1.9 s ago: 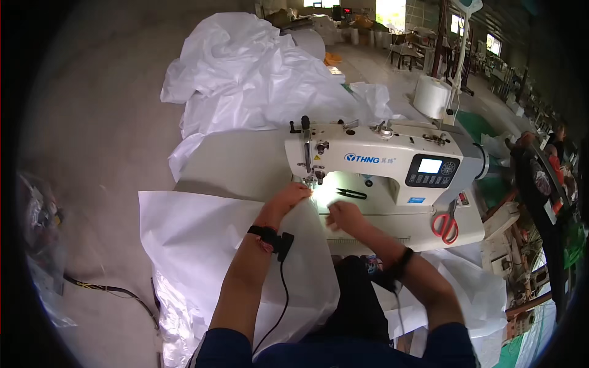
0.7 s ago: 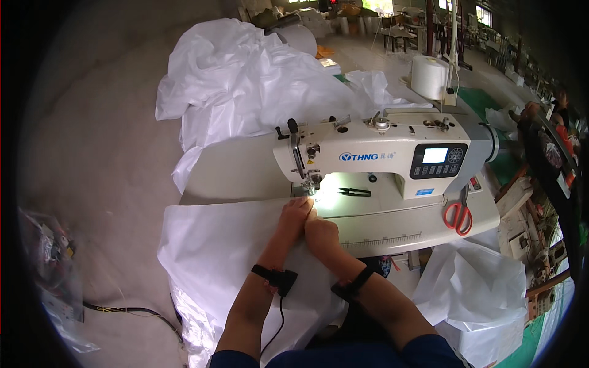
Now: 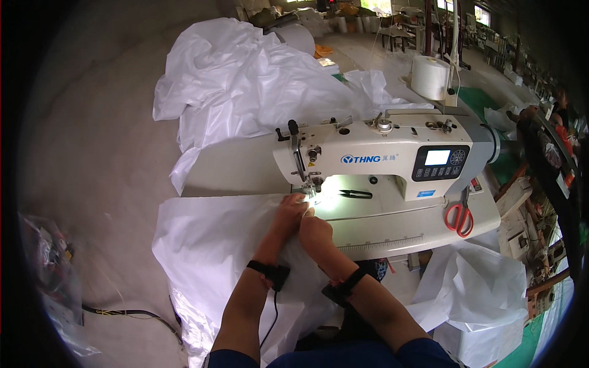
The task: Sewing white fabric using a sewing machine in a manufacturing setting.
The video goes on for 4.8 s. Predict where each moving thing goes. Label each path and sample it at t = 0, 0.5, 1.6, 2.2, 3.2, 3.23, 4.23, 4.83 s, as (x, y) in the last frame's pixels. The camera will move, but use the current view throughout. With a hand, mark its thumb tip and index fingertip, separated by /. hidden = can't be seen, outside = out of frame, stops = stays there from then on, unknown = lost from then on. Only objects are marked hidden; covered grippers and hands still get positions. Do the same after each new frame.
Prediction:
large white fabric sheet: (225, 258) (224, 261) (229, 262) (233, 269) (224, 261) (227, 256) (216, 262) (227, 278)
left hand: (306, 210)/(309, 204) (311, 221)/(312, 217) (316, 217)/(314, 210) (314, 229)/(313, 220) (262, 268)/(255, 257) (253, 271)/(246, 260) (211, 246)/(208, 230) (213, 249)/(213, 238)
right hand: (307, 223)/(312, 216) (315, 245)/(320, 229) (327, 178)/(322, 185) (326, 179)/(326, 183) (302, 288)/(302, 280) (294, 287)/(295, 280) (252, 339)/(246, 321) (290, 337)/(287, 336)

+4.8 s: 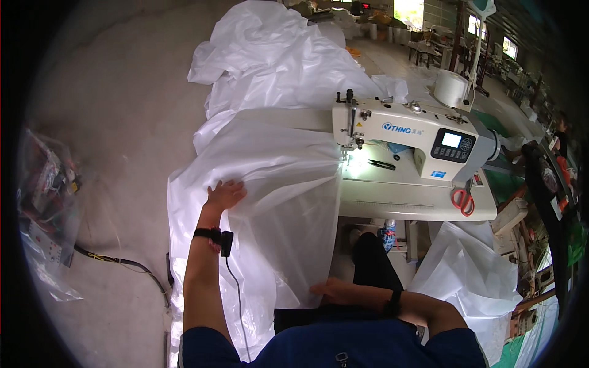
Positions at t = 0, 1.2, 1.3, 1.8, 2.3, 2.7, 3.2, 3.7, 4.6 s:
large white fabric sheet: (256, 221) (250, 237) (249, 234) (260, 229) (263, 229) (260, 229) (264, 210) (267, 204) (265, 199)
left hand: (245, 194)/(245, 184) (263, 238)/(263, 230) (278, 254)/(281, 251) (314, 275)/(309, 276) (318, 280)/(311, 281) (336, 279)/(331, 281) (335, 246)/(330, 248) (340, 226)/(332, 228) (306, 211)/(302, 208)
right hand: (310, 286)/(304, 288) (297, 297)/(292, 301) (297, 299)/(291, 302) (298, 325)/(299, 318) (326, 305)/(325, 302) (338, 200)/(344, 188) (339, 205)/(344, 192) (295, 245)/(290, 242) (340, 210)/(346, 195)

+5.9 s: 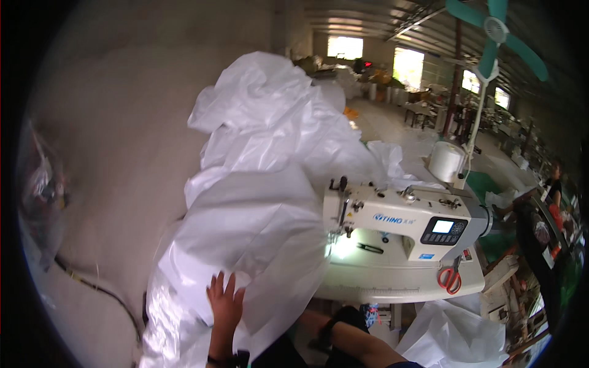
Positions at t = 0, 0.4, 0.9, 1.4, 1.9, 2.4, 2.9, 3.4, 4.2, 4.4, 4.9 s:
large white fabric sheet: (235, 262) (240, 244) (232, 243) (222, 268) (237, 276) (234, 277) (224, 293) (239, 297) (245, 290) stops
left hand: (243, 291)/(233, 276) (226, 263)/(223, 248) (231, 231)/(232, 223) (217, 239)/(221, 242) (227, 246)/(222, 237) (220, 243)/(217, 234) (274, 351)/(264, 346) (284, 347)/(282, 343) (312, 354)/(309, 350) (297, 340)/(294, 334) (309, 332)/(303, 330)
right hand: (289, 310)/(288, 312) (266, 279)/(263, 280) (225, 297)/(226, 279) (240, 298)/(238, 303) (271, 331)/(278, 321) (311, 363)/(303, 362) (307, 358)/(302, 359) (296, 355)/(290, 352) (312, 333)/(304, 335) (305, 340)/(301, 342) (303, 353)/(299, 354)

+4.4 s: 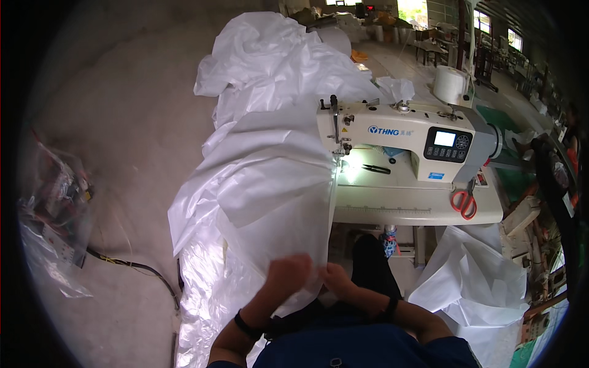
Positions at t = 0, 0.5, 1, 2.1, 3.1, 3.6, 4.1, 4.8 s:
large white fabric sheet: (253, 219) (254, 218) (258, 216) (255, 209) (258, 193) stops
left hand: (306, 265)/(303, 259) (319, 257)/(314, 256) (312, 274)/(306, 277) (319, 270)/(315, 273) (293, 215)/(283, 196) (280, 192)/(272, 177) (281, 176)/(273, 164) (279, 177)/(269, 164)
right hand: (317, 268)/(315, 272) (314, 282)/(312, 284) (307, 301)/(303, 300) (333, 208)/(340, 193) (331, 218)/(338, 200) (338, 194)/(341, 182) (338, 185)/(341, 173) (339, 183)/(341, 171)

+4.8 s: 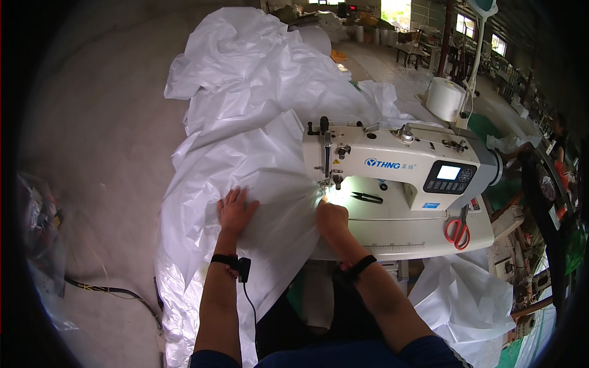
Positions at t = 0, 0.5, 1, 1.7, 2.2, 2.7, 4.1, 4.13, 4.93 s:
large white fabric sheet: (235, 221) (239, 223) (222, 232) (234, 242) (240, 234) (238, 210) (229, 263) (229, 263) (240, 258)
left hand: (257, 205)/(244, 189) (249, 206)/(239, 189) (155, 219)/(161, 208) (311, 244)/(307, 225) (240, 231)/(231, 209) (239, 195)/(243, 174) (237, 239)/(232, 230) (250, 250)/(244, 241) (267, 269)/(257, 253)
right hand: (324, 211)/(326, 198) (323, 211)/(325, 198) (324, 203)/(327, 202) (310, 283)/(307, 287) (301, 277)/(293, 270) (259, 284)/(257, 273) (294, 317)/(285, 316) (294, 311)/(287, 309) (308, 307)/(306, 302)

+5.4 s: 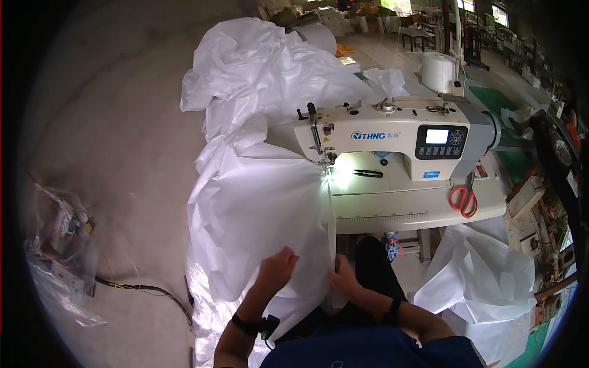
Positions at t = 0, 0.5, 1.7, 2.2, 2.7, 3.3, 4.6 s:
large white fabric sheet: (258, 232) (256, 232) (255, 233) (257, 231) (252, 232) (250, 222) (250, 237)
left hand: (296, 259)/(292, 256) (310, 268)/(305, 265) (308, 263)/(308, 256) (332, 254)/(328, 255) (319, 186)/(326, 180) (322, 190)/(327, 184) (308, 264)/(305, 263)
right hand: (329, 271)/(332, 260) (332, 256)/(324, 258) (326, 239)/(330, 231) (337, 196)/(344, 196) (331, 188)/(339, 184) (331, 185)/(337, 180) (313, 262)/(308, 258)

